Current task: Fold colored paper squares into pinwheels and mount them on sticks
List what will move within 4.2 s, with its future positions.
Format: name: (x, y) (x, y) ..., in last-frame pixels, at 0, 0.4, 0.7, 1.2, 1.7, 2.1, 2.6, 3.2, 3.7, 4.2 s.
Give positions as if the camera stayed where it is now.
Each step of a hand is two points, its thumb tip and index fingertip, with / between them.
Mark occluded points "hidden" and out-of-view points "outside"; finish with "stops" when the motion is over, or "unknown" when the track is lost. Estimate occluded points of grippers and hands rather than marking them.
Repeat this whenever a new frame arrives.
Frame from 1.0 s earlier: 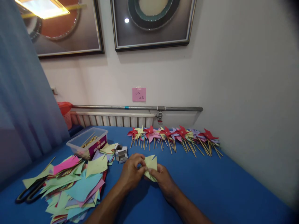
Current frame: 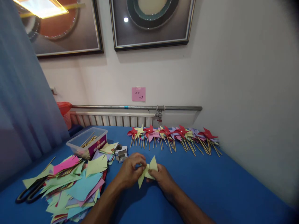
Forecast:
pale yellow paper pinwheel: (148, 171) (149, 170) (148, 170) (148, 169) (149, 164) (152, 165) (152, 165) (152, 166) (152, 163) (149, 166)
left hand: (142, 166)/(147, 168) (143, 165)/(148, 169) (143, 166)/(147, 168) (140, 161)/(146, 161) (142, 155)/(140, 162) (146, 164)/(149, 169) (145, 161)/(146, 166) (149, 164)/(147, 168) (142, 158)/(144, 162) (148, 165)/(143, 166)
right hand: (147, 170)/(146, 171) (147, 168)/(144, 172) (147, 167)/(145, 172) (147, 165)/(145, 167) (150, 161)/(147, 162) (150, 161)/(148, 162) (150, 162)/(148, 162) (150, 160)/(147, 164) (150, 160)/(148, 160) (146, 164)/(146, 167)

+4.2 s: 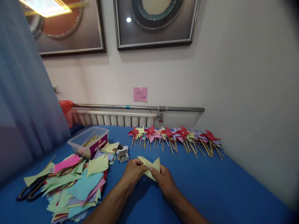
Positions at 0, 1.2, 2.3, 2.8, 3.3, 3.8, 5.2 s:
pale yellow paper pinwheel: (150, 167) (150, 168) (144, 162) (145, 165) (148, 167) stops
left hand: (149, 166)/(145, 167) (150, 164)/(146, 167) (140, 161)/(137, 164) (142, 163)/(139, 165) (147, 165)/(143, 167) (149, 166)/(144, 168) (151, 167)/(145, 168)
right hand: (148, 165)/(147, 168) (149, 164)/(147, 167) (152, 166)/(150, 152) (150, 168)/(148, 170) (150, 165)/(151, 169) (149, 164)/(150, 165) (149, 165)/(151, 159)

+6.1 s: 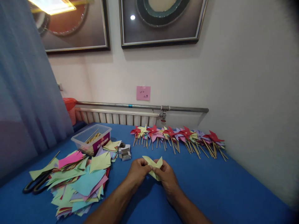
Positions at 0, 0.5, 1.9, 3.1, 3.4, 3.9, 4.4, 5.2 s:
left hand: (153, 165)/(148, 167) (123, 155)/(125, 157) (134, 162)/(135, 162) (134, 169)/(139, 171) (135, 169)/(137, 171) (134, 168)/(138, 170) (135, 169)/(138, 169) (136, 166)/(138, 167)

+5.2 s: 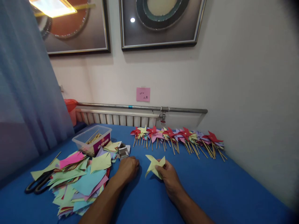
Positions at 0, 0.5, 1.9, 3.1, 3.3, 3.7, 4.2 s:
left hand: (136, 167)/(138, 168) (137, 162)/(139, 164) (150, 165)/(151, 169) stops

